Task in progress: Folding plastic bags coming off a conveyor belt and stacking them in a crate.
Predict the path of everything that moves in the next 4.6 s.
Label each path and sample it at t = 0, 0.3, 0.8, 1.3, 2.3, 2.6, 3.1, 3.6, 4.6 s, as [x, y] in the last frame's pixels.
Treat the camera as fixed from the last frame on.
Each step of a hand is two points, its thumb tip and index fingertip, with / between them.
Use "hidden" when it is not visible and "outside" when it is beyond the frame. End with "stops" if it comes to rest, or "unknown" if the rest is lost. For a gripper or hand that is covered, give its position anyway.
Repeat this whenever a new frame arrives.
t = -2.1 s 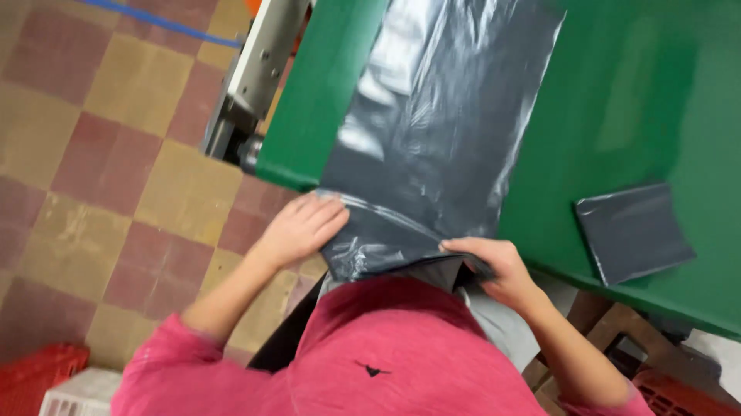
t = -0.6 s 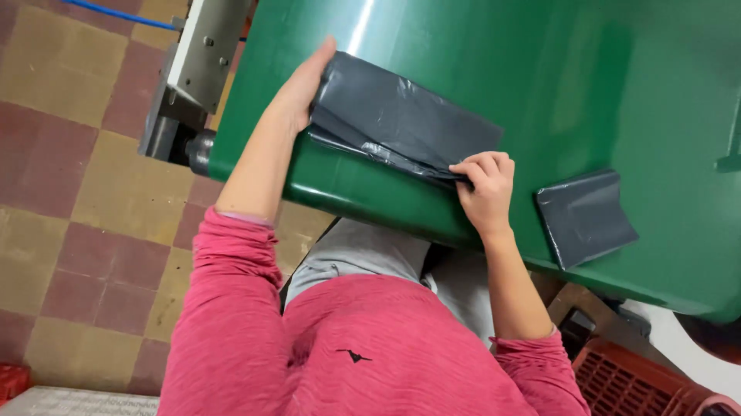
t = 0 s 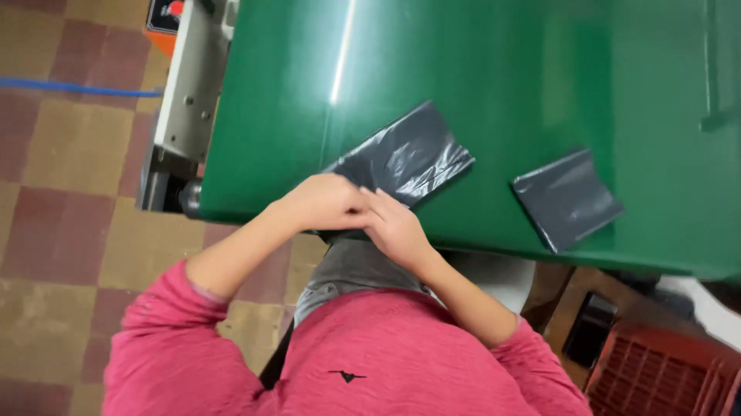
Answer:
black plastic bag: [396, 162] [405, 149] [428, 166] [624, 164] outside outside outside hidden hidden
folded black plastic bag: [566, 200] [566, 200] [566, 200] [638, 165] outside outside hidden hidden hidden
black plastic bag: hidden hidden hidden hidden hidden hidden hidden outside [711, 185]
left hand: [365, 211]/[356, 203] [370, 114]/[365, 146] [408, 154]/[398, 136] [613, 125]/[592, 117] outside [575, 228]/[571, 217] [573, 250]/[574, 239] [585, 289]/[603, 266] [674, 287]/[709, 276]
right hand: [365, 224]/[355, 212] [428, 182]/[422, 171] [434, 192]/[444, 175] [651, 173]/[699, 172] outside outside outside unknown

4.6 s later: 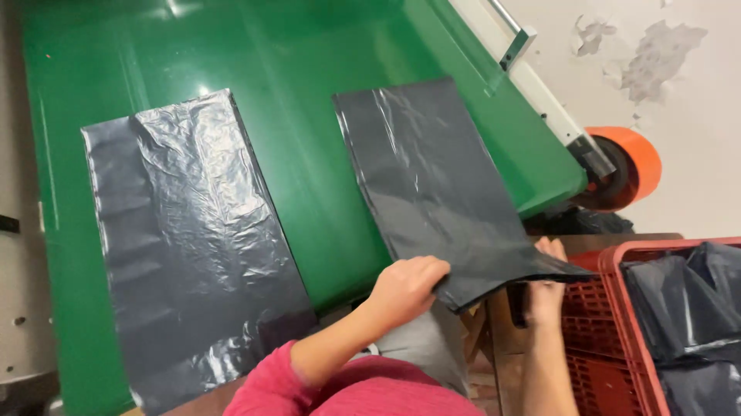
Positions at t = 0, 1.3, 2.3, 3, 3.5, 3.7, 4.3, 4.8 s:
black plastic bag: [438, 191] [413, 169] [424, 200] [438, 194] [433, 219] stops
black plastic bag: [195, 248] [195, 248] [195, 248] [195, 248] [207, 253] [234, 250] [236, 233] [245, 220]
left hand: [433, 288]/[445, 270] [377, 146]/[395, 153] [400, 235]/[389, 232] [414, 186]/[399, 183] [249, 328]/[216, 294] [213, 380]/[188, 341] [117, 317]/[111, 308] [120, 185]/[115, 183]
right hand: [527, 262]/[548, 242] [443, 118]/[445, 106] [404, 252]/[398, 234] [432, 205]/[441, 189] [371, 257]/[376, 221] [320, 336]/[298, 306] [328, 246]/[320, 241] [235, 149]/[234, 141]

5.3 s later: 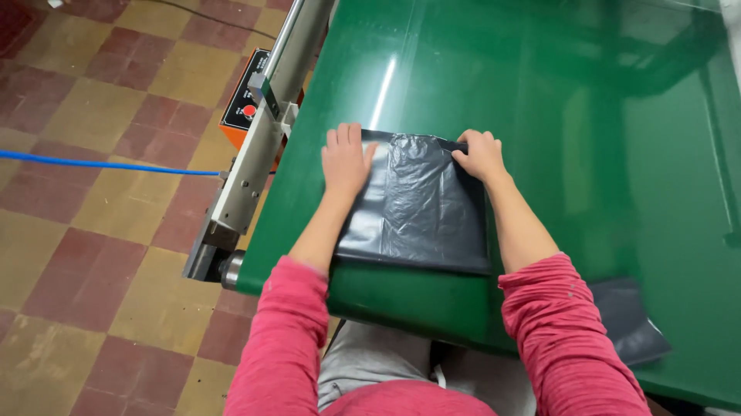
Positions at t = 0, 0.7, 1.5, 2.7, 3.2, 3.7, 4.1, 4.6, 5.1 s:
black plastic bag: [628, 321] [628, 321] [628, 321] [673, 318] [707, 363] outside hidden hidden hidden
black plastic bag: [417, 202] [438, 256] [478, 277] [722, 339] outside outside outside hidden hidden
left hand: [376, 147]/[361, 133] [378, 271]/[363, 228] [427, 221]/[435, 246] [673, 290]/[657, 266] [728, 363]/outside outside [656, 415]/[682, 411] [582, 378]/[617, 353] [675, 384]/[711, 389]
right hand: [454, 155]/[462, 142] [476, 277]/[472, 270] [473, 304]/[471, 285] [712, 341]/outside outside outside outside [656, 399]/[668, 389] [667, 399]/[674, 388]

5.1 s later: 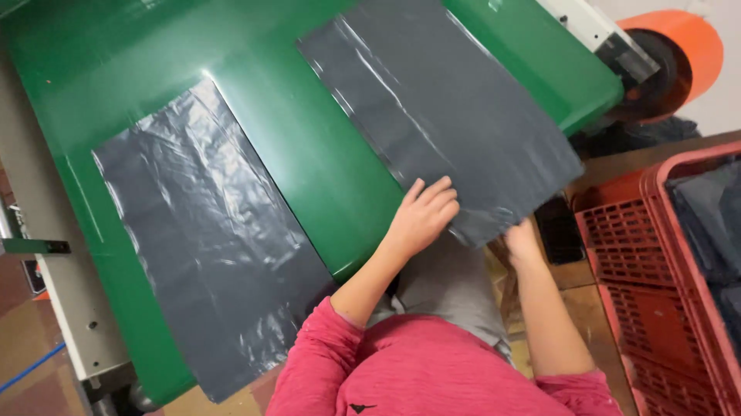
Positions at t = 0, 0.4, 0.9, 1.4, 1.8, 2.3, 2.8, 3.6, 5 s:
black plastic bag: [440, 116] [424, 140] [410, 135] [400, 144] [406, 124] [408, 140] [404, 141] [408, 177] [446, 184]
black plastic bag: [214, 237] [214, 237] [214, 237] [214, 237] [214, 237] [214, 237] [214, 237] [214, 237] [229, 266]
left hand: [441, 217]/[453, 203] [378, 191]/[378, 176] [342, 107]/[334, 109] [329, 127]/[312, 122] [339, 129]/[324, 112] [402, 158]/[388, 121] [338, 105]/[365, 109] [343, 203]/[322, 177] [235, 383]/[225, 368]
right hand: [495, 219]/[497, 207] [531, 166]/[536, 152] [450, 81]/[462, 48] [472, 132]/[495, 121] [490, 166]/[504, 142] [431, 84]/[427, 55] [425, 89]/[422, 70] [468, 203]/[460, 188] [314, 339]/[290, 337]

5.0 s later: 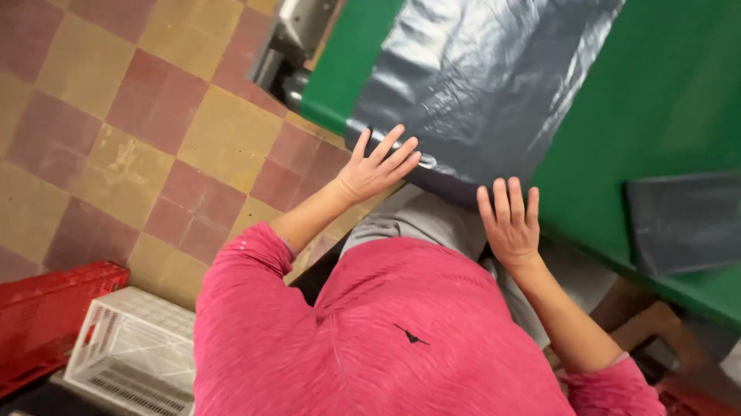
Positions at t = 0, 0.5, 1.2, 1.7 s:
black plastic bag: [486, 75] [492, 78] [485, 66] [475, 63]
left hand: [403, 172]/[419, 156] [361, 153]/[386, 135] outside outside
right hand: [487, 210]/[480, 190] [521, 190]/[505, 167] outside [585, 44]/[593, 19]

